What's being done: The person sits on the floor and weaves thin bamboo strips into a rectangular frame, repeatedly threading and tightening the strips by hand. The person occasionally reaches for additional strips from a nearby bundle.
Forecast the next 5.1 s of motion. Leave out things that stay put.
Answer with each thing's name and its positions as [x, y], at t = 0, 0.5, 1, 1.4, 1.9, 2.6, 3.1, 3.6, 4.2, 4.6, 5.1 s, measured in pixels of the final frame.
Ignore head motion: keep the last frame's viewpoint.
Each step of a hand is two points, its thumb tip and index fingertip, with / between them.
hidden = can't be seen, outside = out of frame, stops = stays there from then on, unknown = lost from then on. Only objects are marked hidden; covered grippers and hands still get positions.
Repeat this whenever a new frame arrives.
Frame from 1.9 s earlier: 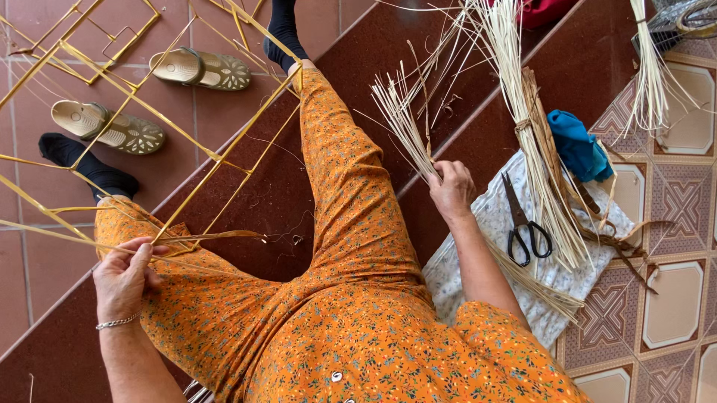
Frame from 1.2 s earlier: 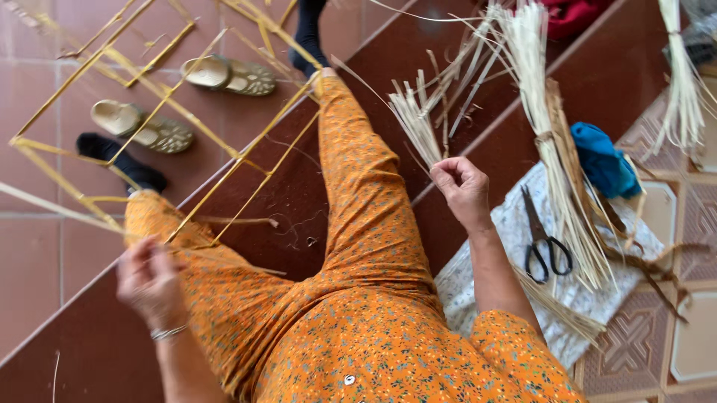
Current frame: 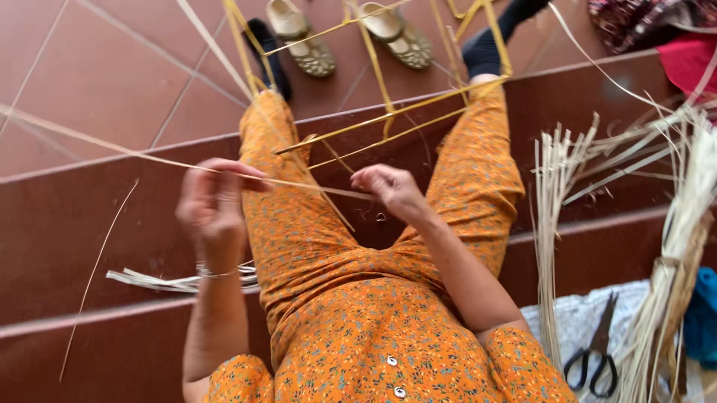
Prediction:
yellow rectangular frame: [364, 45] [353, 38] [350, 37] [358, 43] [362, 44] [363, 49] [364, 55] [362, 51] [365, 44] stops
flat tan binding strip: [334, 153] [326, 157] [318, 161] [317, 151] [331, 90] [305, 122] [305, 122] [305, 122] [305, 122] [301, 135] [309, 161]
thin pale bamboo strip: [185, 165] [145, 82] [264, 96] [273, 110] [275, 115] [262, 119] [273, 119] [257, 108] [283, 123] [259, 114] [268, 118]
left hand: [234, 172]/[237, 171] [191, 94]/[197, 92] [277, 107]/[282, 112] [287, 122]/[292, 128] [303, 136]/[295, 130] [304, 145]/[306, 138] [300, 143]/[303, 137] [302, 151]/[304, 148] [306, 151]/[307, 150] [303, 144]/[304, 143] [303, 142]/[303, 145]
right hand: [365, 177]/[354, 177] [308, 154]/[308, 147] [318, 161]/[316, 163] [323, 157]/[330, 162] [325, 61]/[314, 78] [340, 183]/[337, 157] [481, 137]/[471, 137] unknown

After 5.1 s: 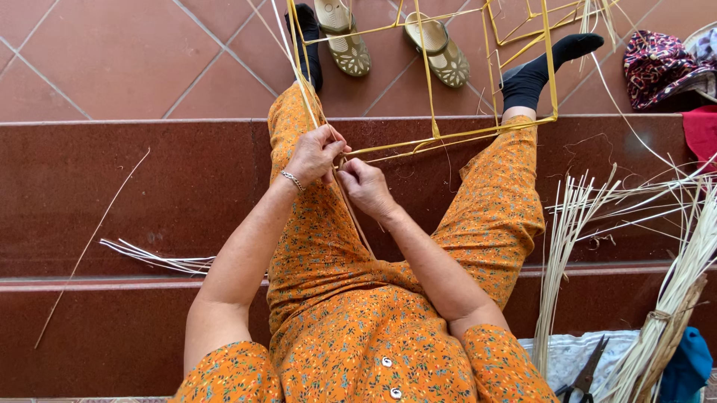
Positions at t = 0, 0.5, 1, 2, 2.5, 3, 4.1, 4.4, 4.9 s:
yellow rectangular frame: [423, 58] [421, 58] [419, 56] [412, 55] [420, 57] [421, 58] [437, 69] [467, 79] [428, 56]
flat tan binding strip: [343, 162] [411, 157] [401, 134] [400, 118] [363, 168] [380, 169] stops
thin pale bamboo strip: [314, 112] [326, 117] [335, 111] [332, 110] [305, 111] [313, 145] [340, 147] [362, 151] [319, 118]
thin pale bamboo strip: hidden hidden hidden hidden hidden hidden [570, 256] [574, 223] [308, 139]
left hand: [342, 143]/[341, 145] [349, 160]/[344, 143] [348, 163]/[352, 156] [349, 164]/[353, 158] [326, 150]/[332, 139] [346, 148]/[349, 148] [351, 141]/[354, 138] [394, 163]/[404, 151] [271, 102]/[281, 107]
right hand: [342, 173]/[344, 175] [370, 159]/[380, 158] [368, 127]/[372, 120] [369, 132]/[373, 123] [368, 180]/[377, 181] [417, 217]/[426, 213] [567, 304]/[569, 308] [565, 282]/[567, 285] [421, 240]/[414, 225]

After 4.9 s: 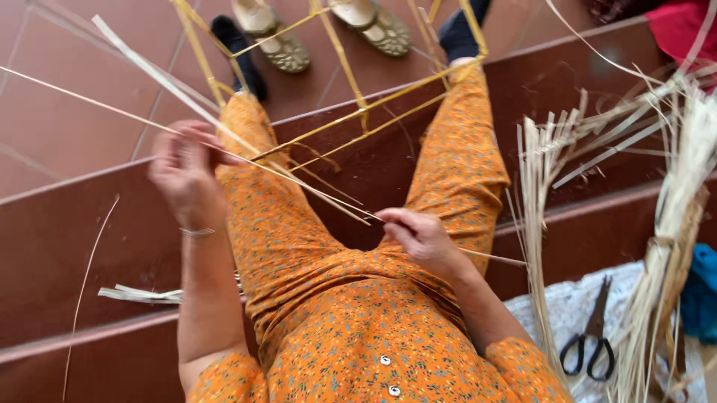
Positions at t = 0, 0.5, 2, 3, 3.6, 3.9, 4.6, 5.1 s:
yellow rectangular frame: [330, 47] [330, 47] [362, 63] [349, 44] [347, 39] [345, 39] [345, 35] [343, 33]
flat tan binding strip: [316, 153] [316, 153] [336, 123] [305, 135] [313, 143] [324, 156] [332, 104] [333, 149]
thin pale bamboo strip: [258, 146] [258, 146] [273, 128] [260, 123] [257, 125] [256, 126] [242, 125] [242, 129]
thin pale bamboo strip: [241, 158] [171, 138] [281, 118] [271, 110] [270, 106] [271, 112] [258, 105] [282, 104]
left hand: [192, 132]/[206, 133] [228, 150]/[242, 149] [307, 135]/[300, 128] [309, 140]/[309, 141] [306, 132]/[306, 135] [303, 142]/[307, 132] [314, 144]/[314, 134] [315, 150]/[316, 143]
right hand: [384, 228]/[375, 216] [334, 167]/[324, 166] [330, 85]/[311, 101] [320, 147]/[320, 142] [306, 162]/[306, 158] [319, 158]/[321, 160] [343, 88]/[323, 106] [329, 155]/[331, 155]

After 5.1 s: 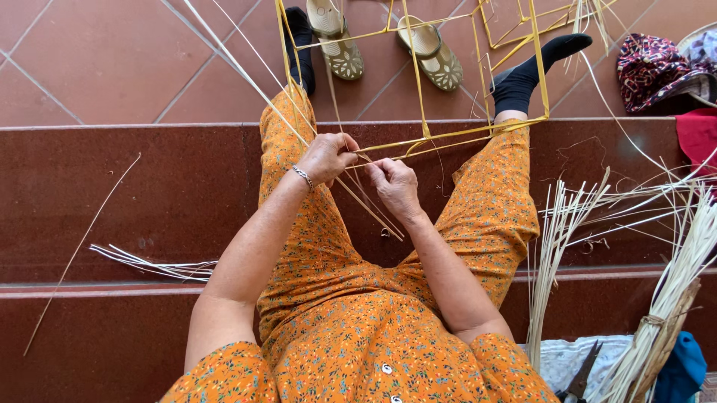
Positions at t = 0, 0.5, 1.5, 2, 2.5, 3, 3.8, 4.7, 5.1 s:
yellow rectangular frame: [414, 56] [419, 59] [412, 67] [411, 81] [418, 78] [416, 66] [416, 66] [421, 60] [417, 69]
flat tan binding strip: [367, 160] [388, 132] [365, 162] [369, 148] stops
thin pale bamboo strip: [291, 121] [293, 121] [305, 126] [329, 159] [335, 155] [304, 109] stops
thin pale bamboo strip: [335, 106] [340, 107] [309, 111] [332, 149] [335, 146] [306, 103] stops
thin pale bamboo strip: hidden hidden hidden [536, 265] [538, 258] [408, 140] [240, 112] [342, 90] [339, 100]
left hand: [355, 157]/[356, 151] [358, 154]/[359, 145] [351, 147]/[355, 140] [357, 151]/[361, 148] [364, 151]/[366, 147] [427, 211]/[430, 211] [275, 125]/[283, 127] [351, 97]/[355, 99] [352, 113]/[354, 117]
right hand: [368, 166]/[368, 166] [393, 112]/[377, 118] [380, 176]/[381, 174] [540, 276]/[543, 277] [536, 304]/[540, 305] [436, 242]/[435, 233] [386, 167]/[377, 164] [373, 158]/[372, 154] [372, 157]/[370, 153]

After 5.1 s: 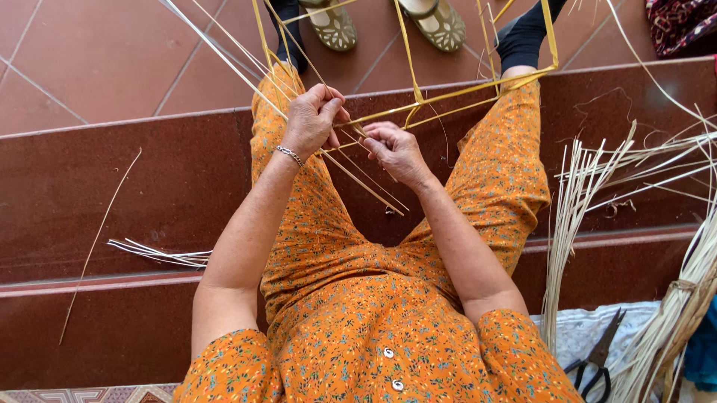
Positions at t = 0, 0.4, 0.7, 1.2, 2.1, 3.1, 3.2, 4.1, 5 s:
yellow rectangular frame: [403, 39] [401, 40] [404, 38] [401, 40] [403, 33] [398, 25] [399, 26] [392, 26] [400, 33]
flat tan binding strip: [360, 131] [375, 139] [381, 121] [360, 88] [357, 136] [369, 133] [368, 131] [368, 136] [376, 139]
thin pale bamboo strip: [323, 84] [324, 85] [328, 95] [334, 88] [331, 96] [317, 90] [315, 88] [348, 92] [347, 98]
left hand: [338, 97]/[341, 101] [341, 99]/[342, 103] [352, 126]/[349, 118] [352, 125]/[355, 118] [351, 120]/[353, 118] [359, 131]/[356, 113] [362, 128]/[357, 112] [354, 135]/[360, 132] [363, 136]/[362, 129]
right hand: [366, 141]/[363, 137] [371, 136]/[370, 144] [381, 95]/[371, 108] [356, 144]/[357, 136] [356, 148]/[356, 140] [374, 142]/[382, 141] stops

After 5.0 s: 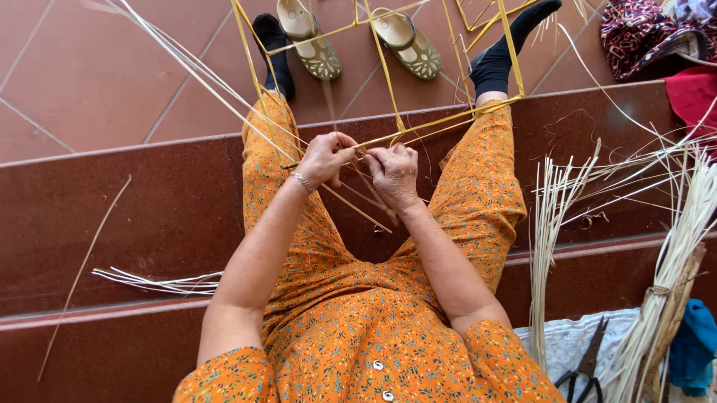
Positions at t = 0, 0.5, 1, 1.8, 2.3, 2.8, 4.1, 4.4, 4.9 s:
yellow rectangular frame: [379, 56] [370, 61] [390, 78] [386, 69] [379, 60] [379, 60] [368, 60] stops
thin pale bamboo strip: [274, 115] [313, 136] [343, 152] [334, 146] [272, 128] stops
thin pale bamboo strip: [333, 118] [336, 140] [339, 160] [330, 156] [295, 122] stops
thin pale bamboo strip: hidden hidden [552, 266] [565, 181] [313, 147] [197, 164] [271, 95] [323, 105] [317, 104]
left hand: [351, 152]/[349, 145] [353, 148]/[354, 146] [355, 143]/[350, 146] [355, 140]/[361, 129] [352, 194]/[362, 185] [178, 153]/[186, 148] [133, 6]/[160, 6] [330, 119]/[333, 114] [334, 129]/[335, 128]
right hand: [365, 157]/[367, 154] [374, 173]/[377, 171] [548, 272]/[554, 275] [558, 270]/[554, 265] [365, 198]/[359, 199] [371, 157]/[372, 138] [350, 163]/[348, 162] [350, 161]/[347, 158] [362, 156]/[363, 159]

